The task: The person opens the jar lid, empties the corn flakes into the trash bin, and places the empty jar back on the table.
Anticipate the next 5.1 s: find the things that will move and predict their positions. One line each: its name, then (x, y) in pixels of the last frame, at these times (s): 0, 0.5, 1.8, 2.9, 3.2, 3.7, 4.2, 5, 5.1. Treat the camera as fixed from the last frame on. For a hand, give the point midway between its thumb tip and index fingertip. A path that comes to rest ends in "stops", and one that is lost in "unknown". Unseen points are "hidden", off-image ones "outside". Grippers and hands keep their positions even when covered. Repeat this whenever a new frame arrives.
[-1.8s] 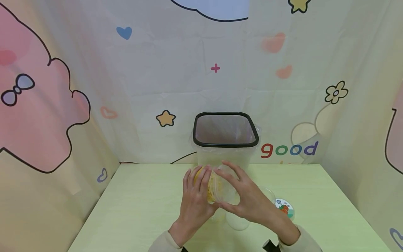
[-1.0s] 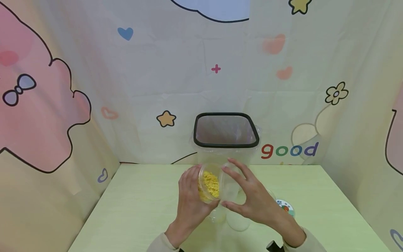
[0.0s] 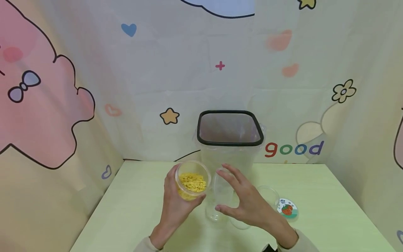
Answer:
clear plastic corn flake jar: (192, 181) (180, 181) (160, 182) (152, 183) (153, 183) (151, 184) (151, 184) (152, 181) (152, 180)
translucent round plastic lid: (224, 190) (215, 195) (191, 207) (183, 215) (184, 216) (185, 215) (188, 215) stops
left hand: (194, 177) (183, 177) (163, 178) (156, 179) (157, 179) (156, 179) (155, 179) (156, 176) (157, 175)
right hand: (217, 185) (206, 192) (185, 203) (178, 211) (178, 212) (179, 211) (181, 211) (174, 204) (175, 203)

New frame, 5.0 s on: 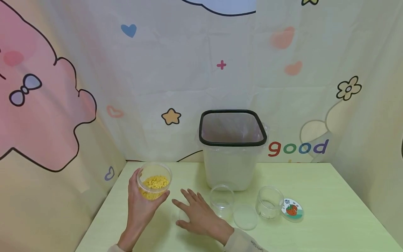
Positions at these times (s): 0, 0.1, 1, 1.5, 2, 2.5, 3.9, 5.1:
clear plastic corn flake jar: (154, 182) (154, 181) (159, 176) (166, 172) (175, 166) (184, 159) (197, 133) (197, 118)
left hand: (159, 177) (159, 177) (164, 172) (171, 168) (179, 163) (187, 156) (200, 132) (200, 117)
right hand: (177, 206) (177, 205) (185, 197) (195, 189) (209, 179) (223, 168) (245, 135) (251, 123)

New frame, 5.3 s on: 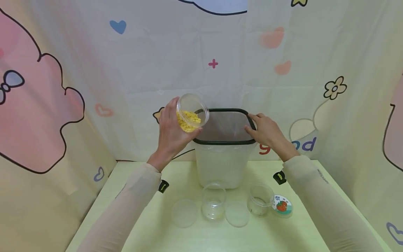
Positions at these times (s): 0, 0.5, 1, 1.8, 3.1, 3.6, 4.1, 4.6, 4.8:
clear plastic corn flake jar: (191, 114) (194, 111) (198, 108) (202, 104) (205, 107) stops
left hand: (192, 114) (196, 111) (200, 108) (205, 104) (211, 108) (212, 109) stops

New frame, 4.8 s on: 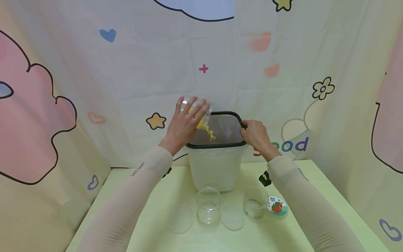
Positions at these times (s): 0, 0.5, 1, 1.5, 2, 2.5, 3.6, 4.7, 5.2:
clear plastic corn flake jar: (196, 112) (198, 113) (198, 113) (199, 114) (200, 113) hidden (202, 114) stops

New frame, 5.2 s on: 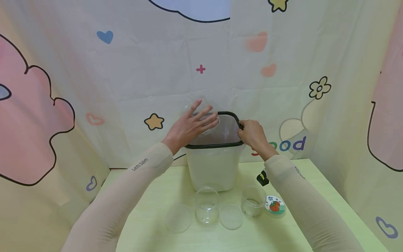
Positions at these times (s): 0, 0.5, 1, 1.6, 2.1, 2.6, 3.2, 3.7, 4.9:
clear plastic corn flake jar: (201, 115) (202, 117) (202, 119) (198, 110) (197, 107) (195, 105) (197, 110) (198, 114) (187, 112)

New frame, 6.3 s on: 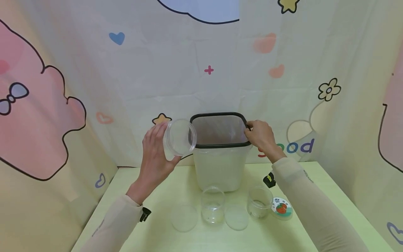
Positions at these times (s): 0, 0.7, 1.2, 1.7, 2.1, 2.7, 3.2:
clear plastic corn flake jar: (179, 139) (175, 157) (173, 166) (172, 172) (172, 174) (172, 177) (173, 182)
left hand: (178, 139) (174, 157) (173, 165) (173, 170) (173, 172) (173, 175) (175, 179)
right hand: (245, 126) (243, 126) (241, 125) (240, 125) (240, 129) (240, 144) (240, 159)

